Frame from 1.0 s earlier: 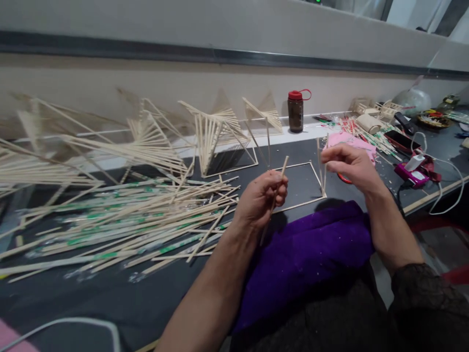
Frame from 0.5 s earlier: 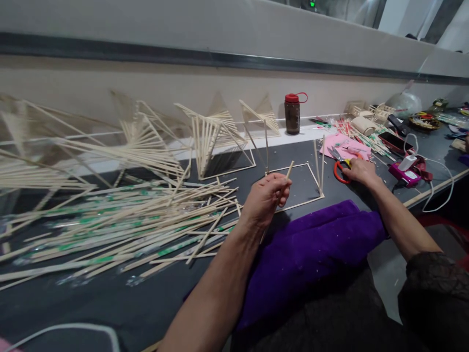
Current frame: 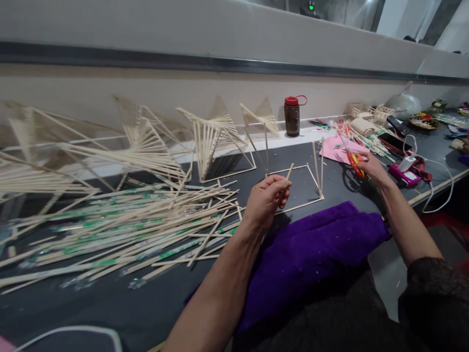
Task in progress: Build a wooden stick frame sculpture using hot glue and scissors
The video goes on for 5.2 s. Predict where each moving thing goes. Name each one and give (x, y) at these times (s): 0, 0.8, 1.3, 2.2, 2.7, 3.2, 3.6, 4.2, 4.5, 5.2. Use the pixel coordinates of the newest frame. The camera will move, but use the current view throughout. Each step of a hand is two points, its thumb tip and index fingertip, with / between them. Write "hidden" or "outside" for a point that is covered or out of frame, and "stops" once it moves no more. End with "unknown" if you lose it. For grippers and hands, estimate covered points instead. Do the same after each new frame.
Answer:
scissors with red and yellow handles: (341, 167) (349, 173) (288, 187) (301, 194) (303, 193) (306, 192) (305, 191) (308, 193) stops
thin wooden stick: (286, 183) (279, 176) (234, 166) (265, 177) (267, 176) (273, 176) (275, 175) (275, 177) (276, 177) (284, 183)
left hand: (290, 183)/(286, 185) (283, 179)/(279, 180) (240, 167)/(237, 170) (263, 183)/(267, 182) (265, 183)/(268, 183) (270, 185)/(273, 184) (276, 184)/(276, 181) (276, 185)/(273, 189) (275, 185)/(275, 189) (283, 188)/(283, 198)

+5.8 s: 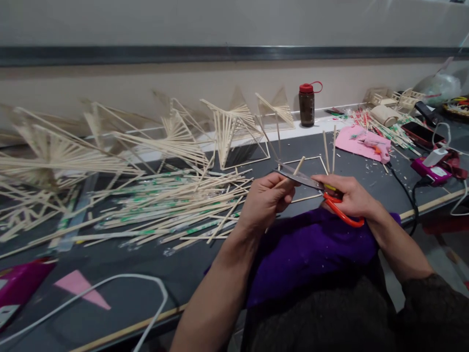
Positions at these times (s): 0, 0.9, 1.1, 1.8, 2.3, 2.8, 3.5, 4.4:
left hand: (301, 180)/(292, 189) (292, 176)/(292, 184) (292, 177)/(295, 192) (299, 183)/(293, 201) (289, 176)/(289, 177) (293, 180)/(295, 183) (295, 180)/(295, 187) (289, 180)/(287, 178)

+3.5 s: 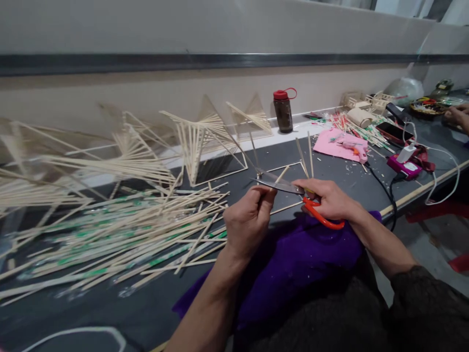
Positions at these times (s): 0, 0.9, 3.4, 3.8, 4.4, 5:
left hand: (272, 192)/(273, 198) (266, 192)/(264, 189) unknown

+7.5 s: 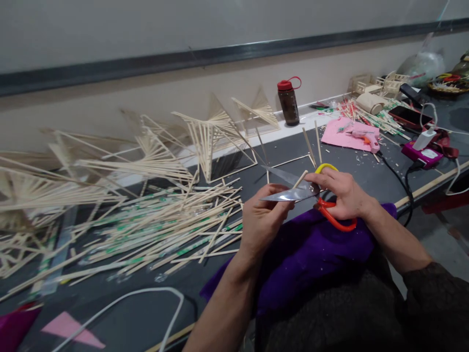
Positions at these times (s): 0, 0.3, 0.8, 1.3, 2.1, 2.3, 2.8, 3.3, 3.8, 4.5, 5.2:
left hand: (292, 195)/(289, 197) (291, 193)/(294, 204) (297, 195)/(299, 219) (294, 200)/(288, 229) (287, 194)/(294, 206) (292, 197)/(300, 197) (300, 194)/(306, 210) (292, 196)/(301, 212) (286, 188)/(287, 193) (293, 195)/(299, 207) (299, 195)/(303, 210)
right hand: (315, 202)/(302, 182) (310, 211)/(302, 181) (319, 206)/(301, 189) (324, 205)/(303, 193) (310, 213)/(304, 184) (309, 216)/(303, 184) (319, 206)/(301, 189) (324, 203)/(302, 193) (322, 199)/(305, 188) (316, 208)/(304, 189) (320, 207)/(303, 192)

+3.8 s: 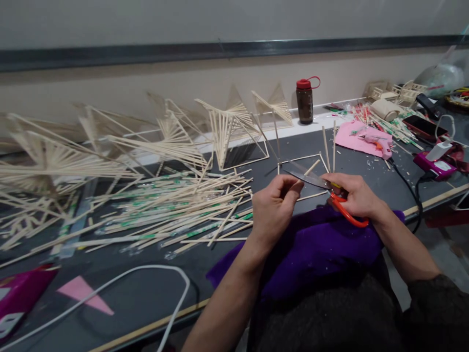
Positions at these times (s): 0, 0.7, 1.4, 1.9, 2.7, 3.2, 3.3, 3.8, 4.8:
thin wooden stick: (302, 179) (307, 183) (309, 186) (311, 189) (307, 181) (312, 184) (311, 185) (312, 190) (310, 185)
left hand: (300, 183)/(299, 188) (306, 191)/(309, 203) (313, 191)/(314, 206) (313, 195)/(313, 213) (304, 187)/(306, 190) (308, 192)/(316, 196) (308, 192)/(315, 201) (313, 195)/(317, 213) (306, 191)/(309, 199)
right hand: (332, 198)/(317, 185) (326, 206)/(316, 186) (330, 206)/(315, 189) (332, 207)/(314, 192) (327, 204)/(316, 184) (321, 216)/(314, 182) (321, 217)/(313, 184) (326, 226)/(314, 187) (320, 216)/(316, 183)

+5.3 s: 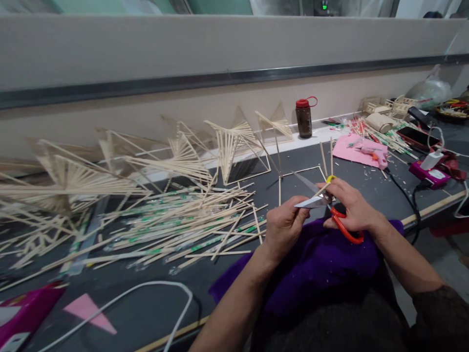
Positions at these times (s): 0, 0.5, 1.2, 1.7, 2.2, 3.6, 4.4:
left hand: (307, 205)/(313, 211) (306, 200)/(308, 209) (303, 200)/(303, 217) (306, 203)/(306, 221) (305, 203)/(305, 221) (309, 203)/(300, 230) (307, 200)/(306, 209)
right hand: (320, 230)/(314, 188) (321, 224)/(315, 195) (318, 225)/(315, 194) (319, 227)/(314, 193) (328, 215)/(315, 198) (319, 227)/(313, 197) (324, 216)/(316, 195)

